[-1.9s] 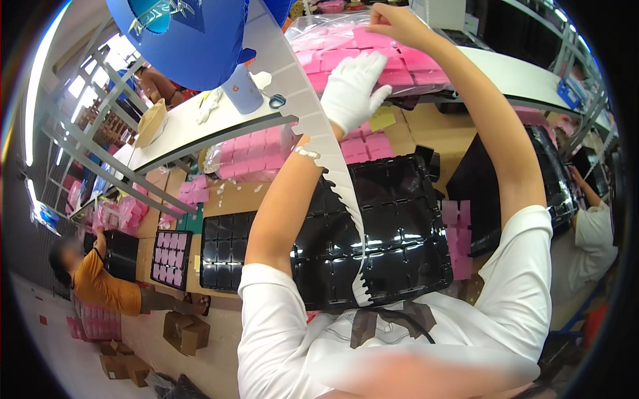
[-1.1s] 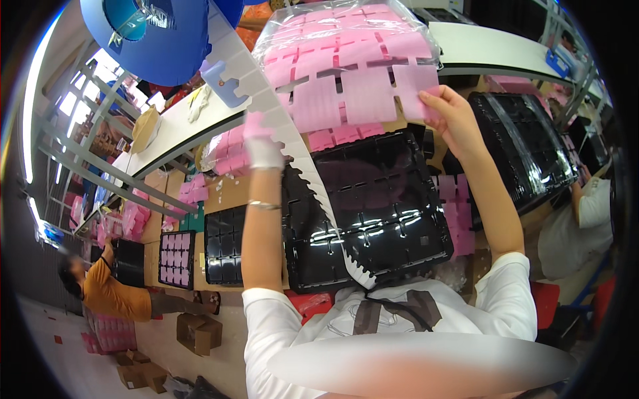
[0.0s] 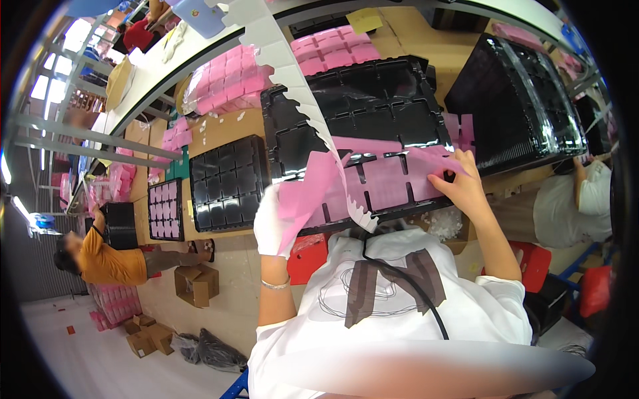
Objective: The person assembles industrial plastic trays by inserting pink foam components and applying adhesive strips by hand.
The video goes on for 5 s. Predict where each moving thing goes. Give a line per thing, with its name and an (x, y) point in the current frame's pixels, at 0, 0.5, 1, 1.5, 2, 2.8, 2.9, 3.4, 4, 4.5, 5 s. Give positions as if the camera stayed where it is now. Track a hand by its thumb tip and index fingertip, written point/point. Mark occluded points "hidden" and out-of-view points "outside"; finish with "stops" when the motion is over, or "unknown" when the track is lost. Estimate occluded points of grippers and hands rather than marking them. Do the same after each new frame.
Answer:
pink foam sheet: (359, 180) (369, 169) (380, 158) (358, 142) (358, 141) (359, 142) (358, 140) (364, 143) (358, 134) (352, 143) (350, 146)
black plastic tray: (357, 130) (357, 130) (357, 130) (357, 130) (357, 130) (357, 130) (357, 130) (357, 130) (357, 130) (349, 153) (338, 158)
white adhesive tab strip: (310, 110) (310, 110) (310, 110) (310, 110) (310, 110) (310, 110) (310, 110) (310, 110) (310, 110) (310, 110) (336, 136)
left hand: (306, 207)/(290, 186) (319, 222)/(291, 160) (359, 208)/(342, 193) (279, 109)/(269, 108) (287, 110)/(275, 105) (277, 113)/(258, 100) (276, 109)/(259, 95) (307, 115)/(288, 95) (315, 230)/(316, 204) (281, 211)/(275, 197) (271, 207)/(268, 192)
right hand: (433, 181)/(444, 173) (432, 123)/(430, 121) (415, 107)/(419, 106) (401, 91)/(403, 83) (406, 80)/(411, 77) (410, 79)/(417, 65) (419, 70)/(424, 58) (395, 90)/(398, 71) (441, 205)/(433, 182) (368, 175)/(354, 163) (340, 185)/(311, 235)

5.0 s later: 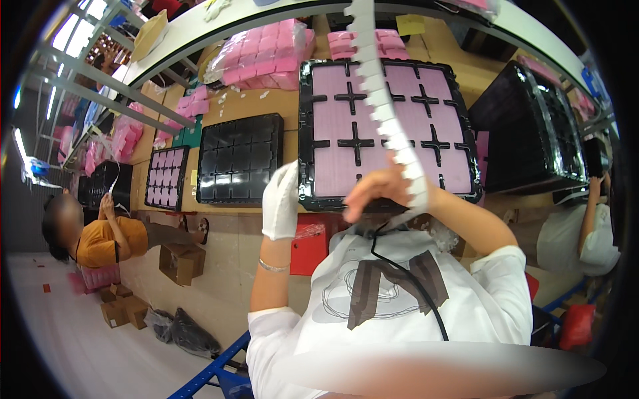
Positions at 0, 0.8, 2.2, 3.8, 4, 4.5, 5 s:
pink foam sheet: (389, 130) (151, 155) hidden hidden hidden hidden hidden
black plastic tray: (389, 132) (151, 157) (238, 158) stops
white adhesive tab strip: (384, 115) (445, 72) (366, 107) (287, 128) (285, 129) (289, 110) (285, 93)
left hand: (300, 176)/(297, 161) (133, 237)/(121, 230) (316, 172)/(310, 156) (296, 181)/(298, 181) (294, 180)/(296, 181) (288, 164)/(287, 164) (285, 157)/(285, 158)
right hand: (391, 155)/(348, 205) (491, 169)/(477, 170) (377, 148)/(383, 142) (331, 185)/(335, 179) (336, 186)/(338, 183) (320, 177)/(316, 173) (326, 82)/(330, 78)

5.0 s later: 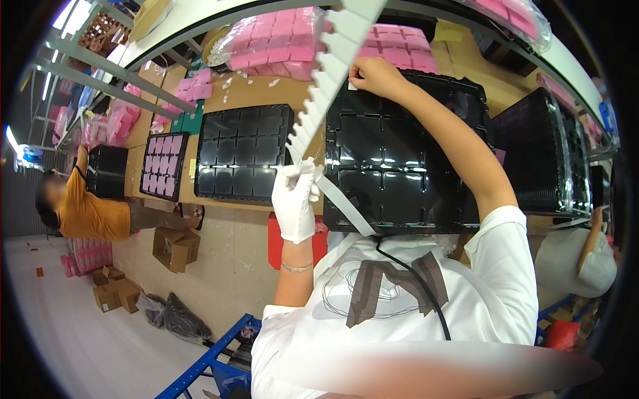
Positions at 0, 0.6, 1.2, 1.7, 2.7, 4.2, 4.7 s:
white adhesive tab strip: (319, 100) (324, 100) (388, 104) (335, 99) (335, 105) (333, 103) (370, 104)
left hand: (308, 170)/(307, 170) (311, 165)/(309, 163) (354, 148)/(351, 142) (358, 146)/(358, 148) (367, 156)/(358, 149) (381, 165)/(374, 158) (418, 174)/(411, 170)
right hand: (353, 83)/(357, 78) (355, 90)/(361, 87) (377, 162)/(378, 158) (469, 97)/(471, 98) (475, 98)/(474, 101) (467, 102)/(471, 101) (458, 173)/(452, 173)

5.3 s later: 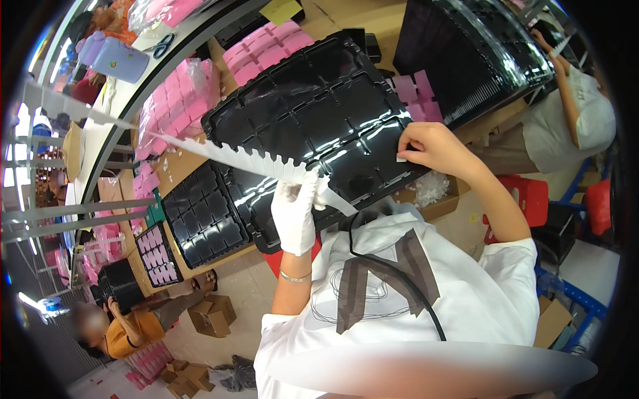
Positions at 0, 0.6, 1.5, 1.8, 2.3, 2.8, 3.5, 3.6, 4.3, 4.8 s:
white adhesive tab strip: (225, 155) (226, 154) (238, 161) (255, 208) (216, 251) (177, 193) (159, 92) stops
small white adhesive tab: (401, 158) (399, 157) (410, 170) hidden hidden hidden hidden hidden hidden hidden
left hand: (310, 178)/(307, 170) (309, 181)/(305, 174) (314, 185)/(309, 184) (325, 233)/(319, 228) (312, 249)/(309, 252) (313, 252)/(310, 255) (174, 212)/(190, 209) (168, 151)/(179, 150) outside (229, 41)/(216, 24)
right hand: (403, 160)/(406, 152) (401, 154)/(405, 146) (423, 167)/(428, 163) (452, 176)/(451, 177) (458, 174)/(464, 164) (449, 138)/(447, 136) outside outside outside outside

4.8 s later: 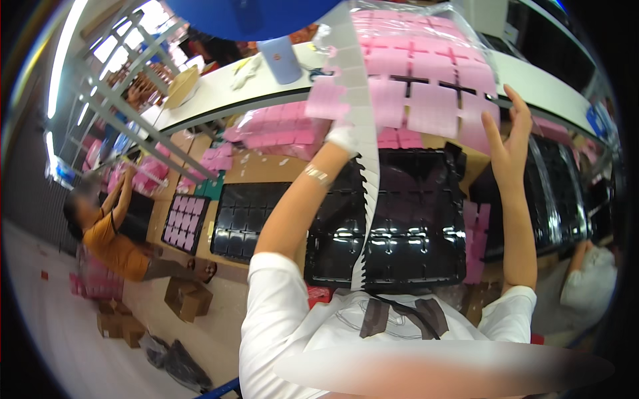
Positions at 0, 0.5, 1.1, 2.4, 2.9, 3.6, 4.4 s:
pink foam sheet: (409, 80) (411, 123) (385, 200) (392, 216) stops
left hand: (381, 113)/(379, 93) (327, 148)/(325, 137) (331, 253)/(321, 240) (335, 179)/(323, 166) (337, 175)/(323, 160) (352, 186)/(345, 165) (334, 285)/(337, 263)
right hand: (482, 116)/(499, 95) (477, 162)/(473, 157) (443, 250)/(451, 249) (438, 170)/(446, 157) (437, 172)/(446, 157) (432, 180)/(437, 164) (444, 285)/(444, 266)

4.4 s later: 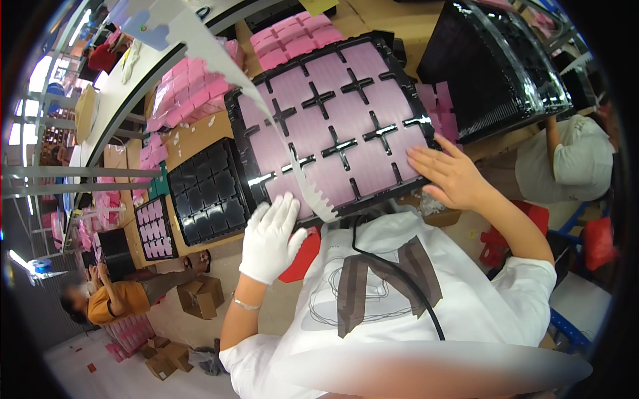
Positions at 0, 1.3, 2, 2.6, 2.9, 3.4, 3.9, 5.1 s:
black plastic tray: (329, 130) (109, 271) (201, 200) (195, 206) stops
pink foam sheet: (329, 128) (126, 239) hidden hidden hidden hidden hidden hidden
white adhesive tab strip: (262, 105) (309, 77) (340, 76) (263, 144) (216, 190) (220, 198) (232, 183) (224, 192)
left hand: (302, 231)/(294, 206) (141, 300)/(123, 299) (248, 202)/(238, 198) (277, 210)/(273, 192) (255, 201)/(261, 194) (252, 214)/(262, 204) (253, 218)/(255, 215) (263, 217)/(259, 210)
right hand: (427, 186)/(418, 164) (394, 217)/(378, 223) (354, 191)/(341, 194) (287, 194)/(293, 183) (308, 219)/(296, 198) (302, 233)/(303, 224) (291, 225)/(289, 220) (280, 214)/(284, 212)

